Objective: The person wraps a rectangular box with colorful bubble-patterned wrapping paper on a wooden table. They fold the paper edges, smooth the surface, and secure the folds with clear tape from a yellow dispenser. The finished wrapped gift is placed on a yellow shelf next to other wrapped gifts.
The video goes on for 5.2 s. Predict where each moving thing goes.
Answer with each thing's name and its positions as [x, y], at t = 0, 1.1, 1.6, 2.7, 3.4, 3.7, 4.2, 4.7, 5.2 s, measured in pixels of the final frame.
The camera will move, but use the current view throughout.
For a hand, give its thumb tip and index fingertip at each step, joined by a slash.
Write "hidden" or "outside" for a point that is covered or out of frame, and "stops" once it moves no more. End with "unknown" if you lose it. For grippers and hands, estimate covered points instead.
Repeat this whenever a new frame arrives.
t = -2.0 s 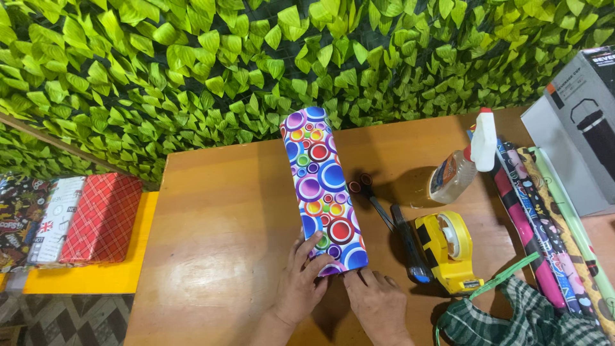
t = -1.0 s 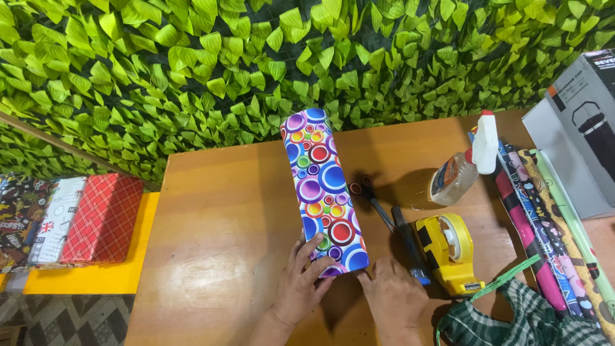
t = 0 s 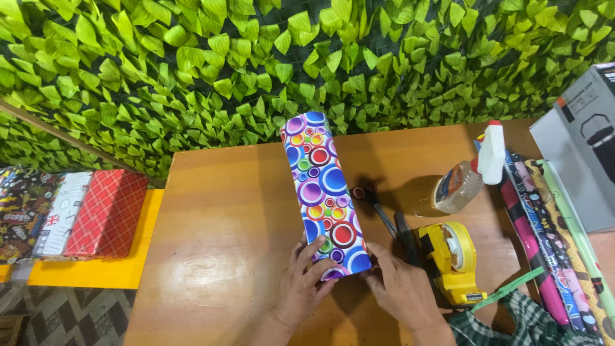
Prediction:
box in colorful bubble-patterned wrapping paper: [325, 195] [324, 194] [316, 203] stops
left hand: [335, 280]/[334, 262] [333, 281]/[329, 261] [321, 295]/[326, 278] [419, 321]/[410, 282] [437, 301]/[430, 282] [435, 301]/[429, 281] [437, 303]/[429, 283] [405, 340]/[403, 331] [338, 345]/[329, 337]
right hand: [363, 281]/[370, 244] [359, 271]/[370, 254] [341, 297]/[354, 278] [471, 274]/[469, 268] [442, 278]/[442, 288] [438, 303]/[438, 313] [439, 310]/[440, 316] outside/[413, 340] [342, 337]/[349, 331]

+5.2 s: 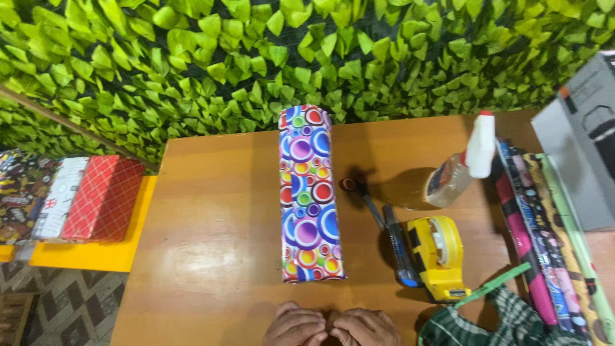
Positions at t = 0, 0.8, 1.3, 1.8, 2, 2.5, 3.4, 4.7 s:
box in colorful bubble-patterned wrapping paper: [309, 194] [315, 193] [316, 192] [313, 191] [313, 192] [310, 190] [310, 189] [272, 217]
left hand: [329, 333]/[320, 325] [312, 282]/[318, 258] [334, 285]/[320, 257] [331, 277]/[319, 257] [332, 276]/[320, 256] [329, 277]/[319, 256] [321, 276]/[318, 254] [206, 262]/[189, 236]
right hand: [334, 325]/[342, 320] [340, 289]/[346, 282] [345, 285]/[352, 282] [346, 279]/[356, 282] [349, 277]/[360, 284] [355, 278]/[355, 269] [358, 272]/[356, 263] [324, 277]/[329, 255]

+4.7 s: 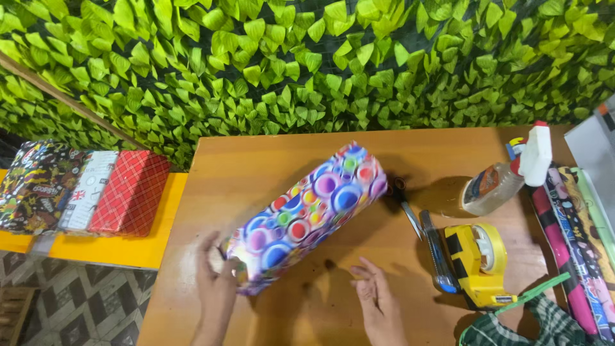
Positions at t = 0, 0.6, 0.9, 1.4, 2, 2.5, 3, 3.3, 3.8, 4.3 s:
box in colorful bubble-patterned wrapping paper: [306, 217] [269, 245] [256, 252] [269, 244] [284, 245] [292, 237] [293, 241] [294, 238] [287, 237] [289, 237]
left hand: [238, 258]/[222, 232] [239, 261]/[260, 254] [268, 272]/[261, 244] [270, 272]/[271, 248] [281, 275]/[272, 244] [274, 281]/[265, 253] [271, 302]/[292, 281] [265, 281]/[287, 246] [300, 274]/[287, 242] [298, 277]/[289, 245]
right hand: [360, 281]/[362, 259] [328, 275]/[327, 249] [299, 278]/[303, 275] [307, 332]/[317, 262] [315, 269]/[320, 223] [308, 293]/[327, 238] [335, 324]/[341, 260] [329, 308]/[345, 268] [307, 320]/[306, 288] [305, 304]/[321, 262]

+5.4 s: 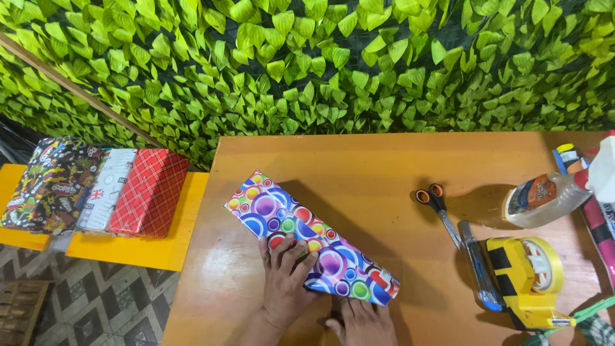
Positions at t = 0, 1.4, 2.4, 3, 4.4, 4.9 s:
right hand: [326, 320]/[343, 281] [324, 318]/[336, 293] [350, 309]/[367, 282] [326, 309]/[340, 285] [318, 305]/[335, 274] [346, 293]/[365, 280]

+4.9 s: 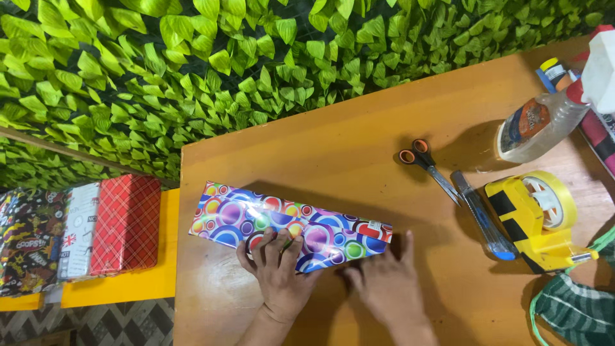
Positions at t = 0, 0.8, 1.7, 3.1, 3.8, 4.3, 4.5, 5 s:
left hand: [326, 259]/[300, 238] [294, 258]/[302, 237] [323, 260]/[304, 237] [306, 255]/[302, 238] [299, 255]/[303, 236] [315, 258]/[304, 236] [325, 276]/[303, 238] [319, 251]/[303, 236]
right hand: [346, 275]/[364, 256] [340, 252]/[329, 233] [380, 259]/[358, 235] [319, 254]/[333, 213] [327, 264]/[317, 227] [325, 254]/[330, 222] [327, 259]/[333, 225] [363, 225]/[360, 198]

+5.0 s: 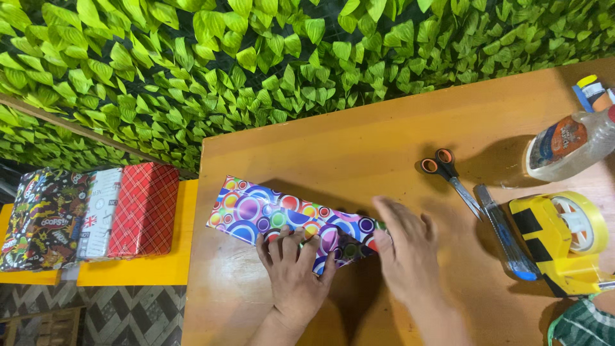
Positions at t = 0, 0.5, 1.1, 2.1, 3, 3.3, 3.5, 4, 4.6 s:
box in colorful bubble-patterned wrapping paper: [298, 221] [296, 221] [290, 220] [289, 220] [287, 221] [284, 222] [280, 220] [280, 219] [275, 229]
left hand: [330, 255]/[315, 239] [332, 254]/[316, 236] [332, 255]/[316, 237] [333, 265]/[333, 225] [318, 278]/[328, 244] [318, 274]/[327, 246] [319, 273]/[325, 246] [317, 273]/[328, 244] [313, 274]/[327, 245]
right hand: [377, 232]/[376, 205] [369, 234]/[373, 216] [365, 231]/[357, 209] [336, 270]/[341, 233] [339, 263]/[350, 246] [365, 227]/[356, 214] [364, 229]/[350, 210] [380, 233]/[371, 219] [371, 223]/[366, 218]

